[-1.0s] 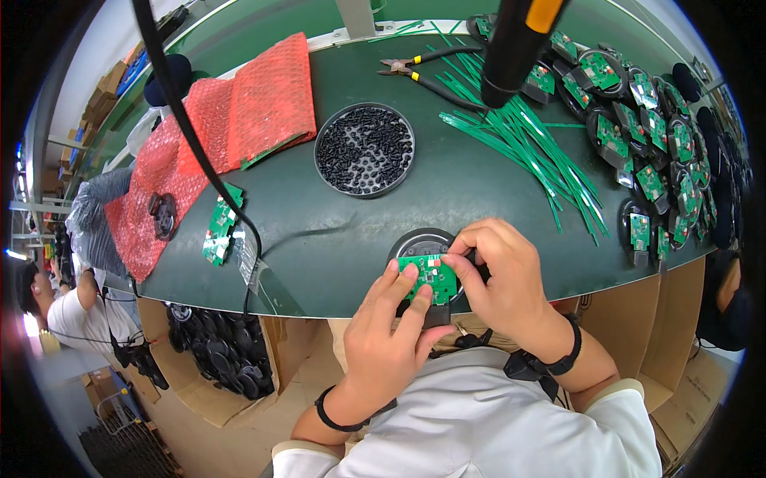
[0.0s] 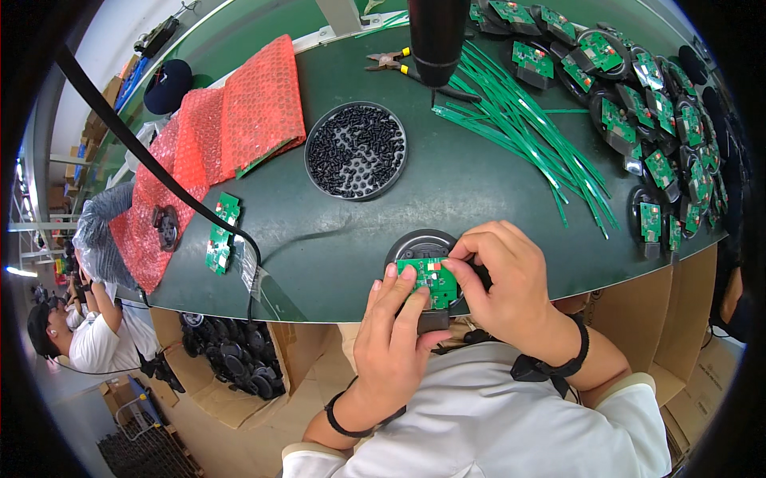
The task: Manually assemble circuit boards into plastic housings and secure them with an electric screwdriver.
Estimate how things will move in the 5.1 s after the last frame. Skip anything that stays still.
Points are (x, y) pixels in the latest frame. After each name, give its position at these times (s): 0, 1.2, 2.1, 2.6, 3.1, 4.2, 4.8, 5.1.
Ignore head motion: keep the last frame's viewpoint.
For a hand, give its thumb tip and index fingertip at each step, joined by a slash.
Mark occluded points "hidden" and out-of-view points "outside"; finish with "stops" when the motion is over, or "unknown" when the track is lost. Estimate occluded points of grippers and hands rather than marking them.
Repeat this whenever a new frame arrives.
black and yellow electric screwdriver: (438, 26) (438, 26) (516, 52) (565, 133) (579, 137) (592, 133) (588, 146) (556, 151)
green circuit board in round black housing: (427, 282) (423, 294) (420, 301) stops
left hand: (453, 330)/(426, 295) (437, 310)/(417, 278) (362, 139)/(351, 139) (353, 141)/(345, 139) (362, 134)/(355, 132) (371, 129)/(360, 129) (402, 250)/(400, 239) (409, 265)/(405, 254)
right hand: (453, 264)/(462, 255) (460, 246)/(468, 240) (454, 131)/(411, 34) (565, 263)/(463, 132) (537, 241)/(467, 133) (508, 199)/(491, 129) (456, 226)/(448, 146) (383, 265)/(372, 169)

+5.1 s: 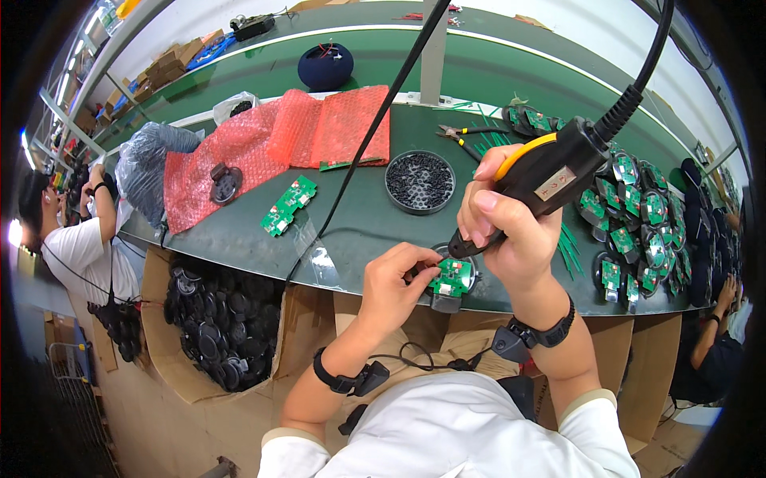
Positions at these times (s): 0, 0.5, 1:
left hand: (434, 268)/(436, 257) (438, 268)/(437, 254) (448, 313)/(441, 271)

